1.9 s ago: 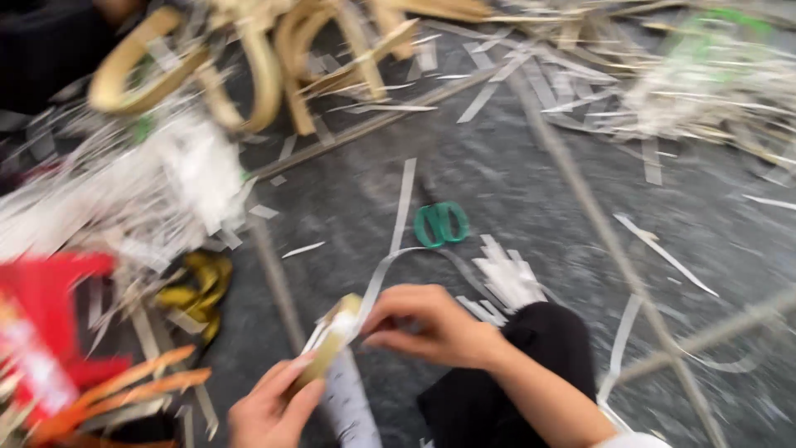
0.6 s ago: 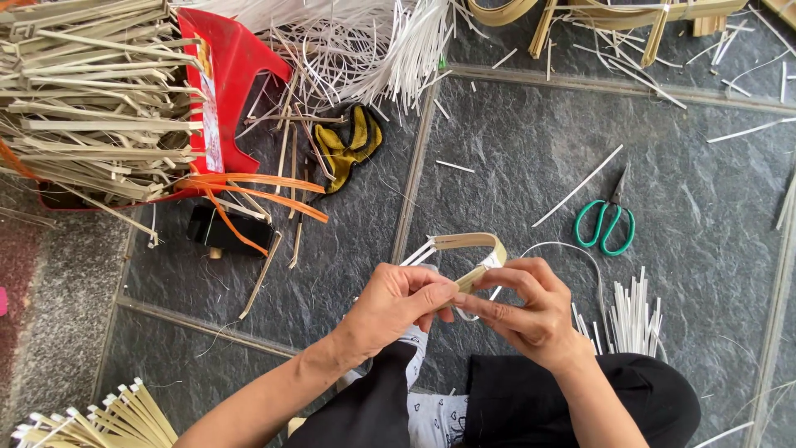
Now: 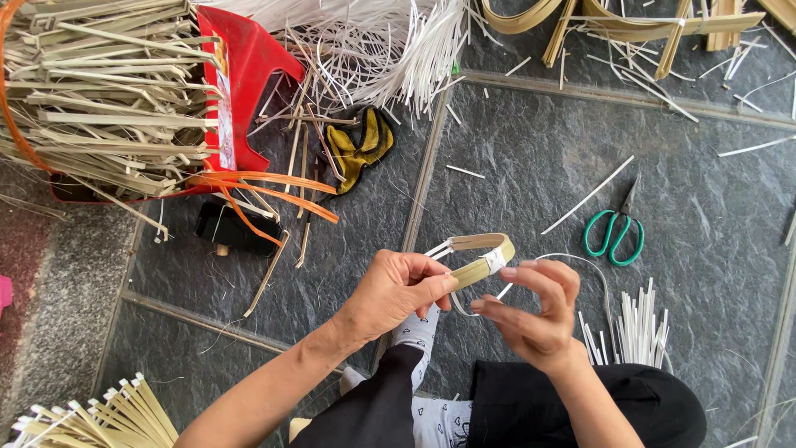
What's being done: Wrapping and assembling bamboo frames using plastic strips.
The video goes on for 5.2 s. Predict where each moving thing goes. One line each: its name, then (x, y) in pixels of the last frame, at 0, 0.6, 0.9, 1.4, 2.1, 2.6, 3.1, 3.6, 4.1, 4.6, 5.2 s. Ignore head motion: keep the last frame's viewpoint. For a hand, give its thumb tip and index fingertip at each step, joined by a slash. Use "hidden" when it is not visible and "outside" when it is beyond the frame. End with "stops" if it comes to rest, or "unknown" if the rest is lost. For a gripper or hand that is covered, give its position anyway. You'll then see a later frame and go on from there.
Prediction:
U-shaped bamboo frame with white crossbars: (470, 259) (474, 266) (478, 266) (476, 266) (443, 274) (473, 285) (465, 266) (449, 270) (450, 273) (465, 272) (441, 267)
long white plastic strip: (560, 255) (499, 376) (491, 382) (489, 382) (467, 334) (521, 238) (436, 194) (473, 378) (461, 300) (567, 123) (464, 372)
left hand: (451, 282)/(455, 287) (468, 295)/(474, 294) (468, 290)/(469, 298) (469, 293)/(474, 294) (468, 320)/(481, 306) (471, 323)/(476, 321) (459, 284)/(459, 293) (469, 295)/(477, 301) (466, 308)/(473, 298) (461, 291)/(463, 300) (464, 295)/(478, 297)
right hand: (483, 307)/(477, 302) (469, 344)/(479, 329) (469, 342)/(481, 331) (470, 342)/(481, 336) (484, 295)/(482, 290) (510, 204)/(504, 213) (508, 253)/(505, 233) (485, 288)/(480, 282) (485, 274)/(482, 274) (603, 115)/(614, 141) (476, 278)/(477, 271)

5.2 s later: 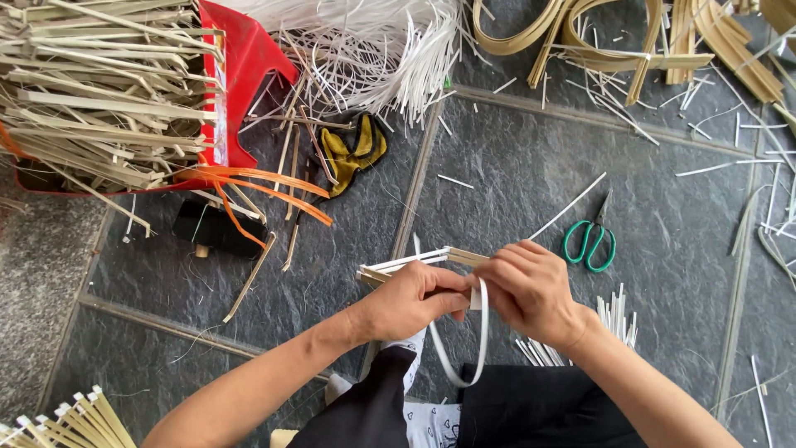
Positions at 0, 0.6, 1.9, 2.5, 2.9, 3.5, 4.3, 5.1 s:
U-shaped bamboo frame with white crossbars: (445, 271) (461, 287) (457, 284) (554, 301) (546, 286) (459, 222) (476, 236) (479, 239)
long white plastic strip: (470, 373) (472, 291) (455, 307) (635, 237) (509, 354) (506, 249) (563, 227) (510, 241)
left hand: (468, 299)/(479, 301) (477, 314)/(481, 313) (482, 334)/(492, 315) (470, 335)/(467, 331) (477, 270)/(476, 252) (456, 254)/(469, 246) (460, 265)/(470, 261) (458, 266)/(469, 264)
right hand: (479, 283)/(481, 275) (495, 259)/(498, 273) (491, 281)/(498, 295) (491, 315)/(478, 315) (498, 253)/(493, 254) (536, 225)/(531, 222) (577, 240)/(573, 233) (476, 269)/(473, 258)

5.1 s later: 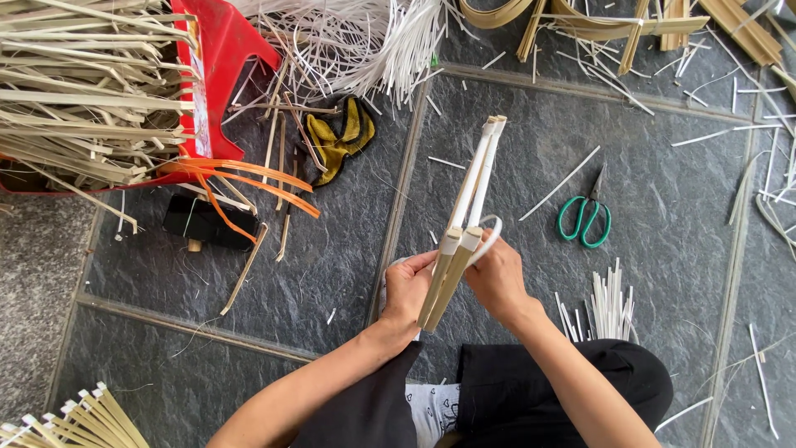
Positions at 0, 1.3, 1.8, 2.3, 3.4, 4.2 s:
U-shaped bamboo frame with white crossbars: (463, 230) (483, 252) (459, 171) (452, 181) (418, 202) (417, 167)
long white plastic strip: (494, 230) (452, 240) (430, 274) (416, 296) (480, 366) (539, 263)
green-handled scissors: (587, 210) (587, 210) (587, 210) (587, 210) (587, 210) (519, 329)
left hand: (443, 259)/(454, 256) (430, 258)/(437, 246) (380, 179)/(387, 164) (375, 173)/(374, 151) (423, 296)/(425, 291) (443, 269)/(444, 245)
right hand: (461, 261)/(458, 250) (436, 274)/(445, 247) unknown

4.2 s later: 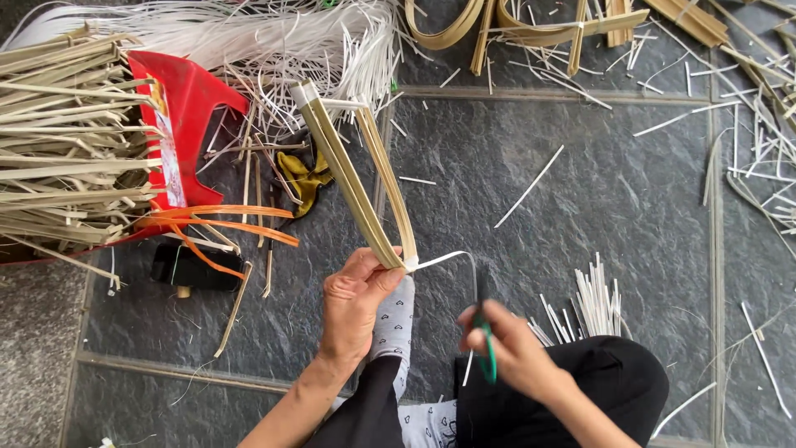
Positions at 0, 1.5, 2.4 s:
U-shaped bamboo frame with white crossbars: (363, 180) (352, 233) (395, 254)
long white plastic strip: (470, 259) (455, 273) (455, 273)
short white plastic strip: (530, 185) (519, 194) (488, 169)
left hand: (400, 276)/(398, 253) (369, 287)/(375, 273) (376, 289)/(390, 274)
right hand: (472, 326)/(470, 316) (530, 171)/(541, 176) (494, 177)/(496, 177)

